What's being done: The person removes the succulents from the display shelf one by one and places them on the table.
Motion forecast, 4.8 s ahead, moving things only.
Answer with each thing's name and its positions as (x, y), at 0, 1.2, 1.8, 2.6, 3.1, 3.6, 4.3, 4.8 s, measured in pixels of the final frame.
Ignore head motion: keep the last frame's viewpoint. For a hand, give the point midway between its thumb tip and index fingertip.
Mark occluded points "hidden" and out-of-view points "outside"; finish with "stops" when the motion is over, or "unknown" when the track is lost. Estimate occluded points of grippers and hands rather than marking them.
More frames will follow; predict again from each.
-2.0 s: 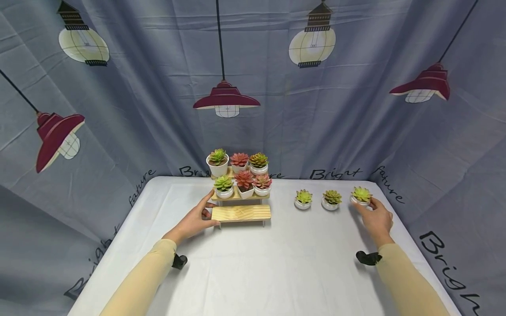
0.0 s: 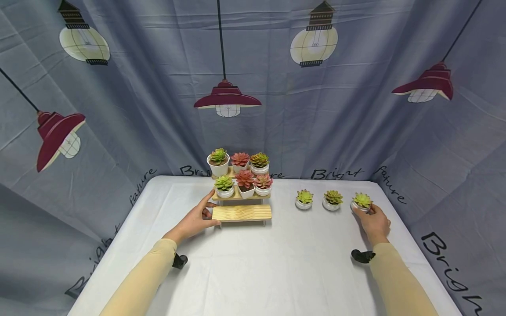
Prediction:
right hand: (372, 208) (393, 200) (357, 185) (314, 184) (298, 186) (286, 188) (273, 188) (271, 187)

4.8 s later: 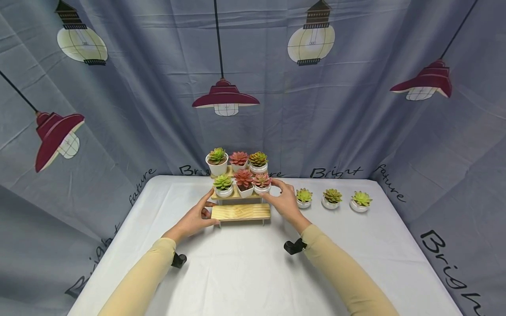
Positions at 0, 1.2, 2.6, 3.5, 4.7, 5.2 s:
pink succulent in round white pot: (262, 183) (262, 183) (277, 188) (294, 207) (304, 219) (304, 220)
right hand: (270, 186) (268, 186) (283, 190) (300, 207) (311, 220) (312, 221)

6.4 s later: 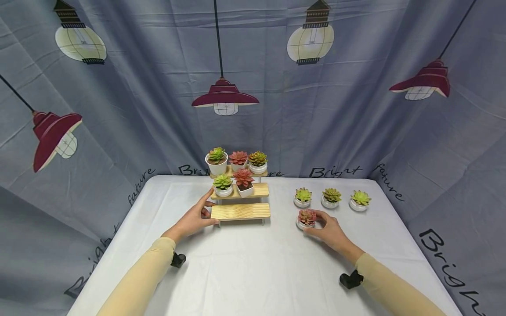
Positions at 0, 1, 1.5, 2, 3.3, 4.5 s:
right hand: (313, 220) (304, 203) (291, 200) (278, 199) (257, 192) (249, 189)

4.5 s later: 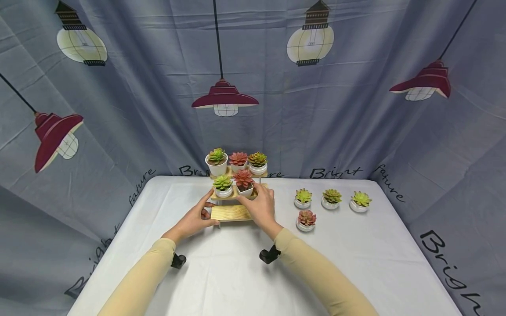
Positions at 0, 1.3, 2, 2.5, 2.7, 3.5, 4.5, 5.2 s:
red succulent in square white pot: (244, 183) (246, 183) (254, 184) (270, 182) (278, 181) (320, 192) (337, 213) (338, 217)
right hand: (249, 190) (250, 189) (260, 190) (276, 188) (285, 187) (328, 199) (343, 224) (344, 226)

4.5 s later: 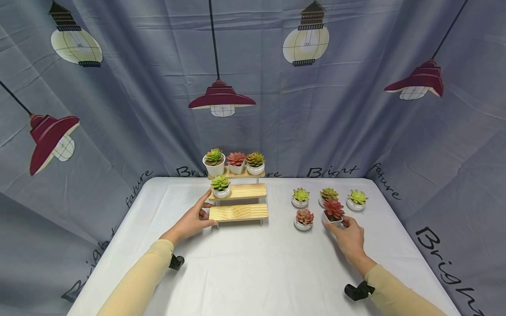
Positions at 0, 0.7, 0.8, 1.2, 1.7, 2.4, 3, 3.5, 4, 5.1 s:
right hand: (340, 222) (341, 225) (341, 225) (342, 226) (343, 226) (371, 215) (347, 194) (316, 188) (290, 187) (247, 189)

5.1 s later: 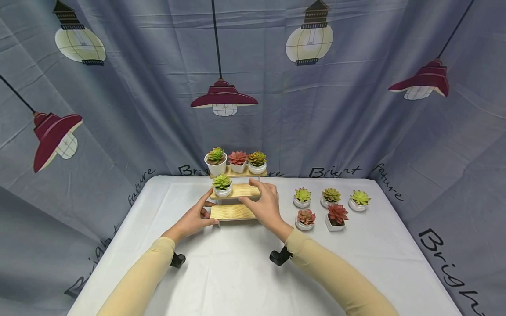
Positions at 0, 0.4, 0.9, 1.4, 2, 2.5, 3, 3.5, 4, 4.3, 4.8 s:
green succulent in round white pot: (222, 185) (222, 185) (222, 185) (222, 185) (223, 185) (222, 185) (223, 185) (222, 185) (225, 186) (230, 188) (246, 188)
right hand: (249, 188) (241, 189) (234, 189) (230, 190) (228, 188) (229, 188) (227, 188) (228, 188) (230, 190) (236, 190) (252, 191)

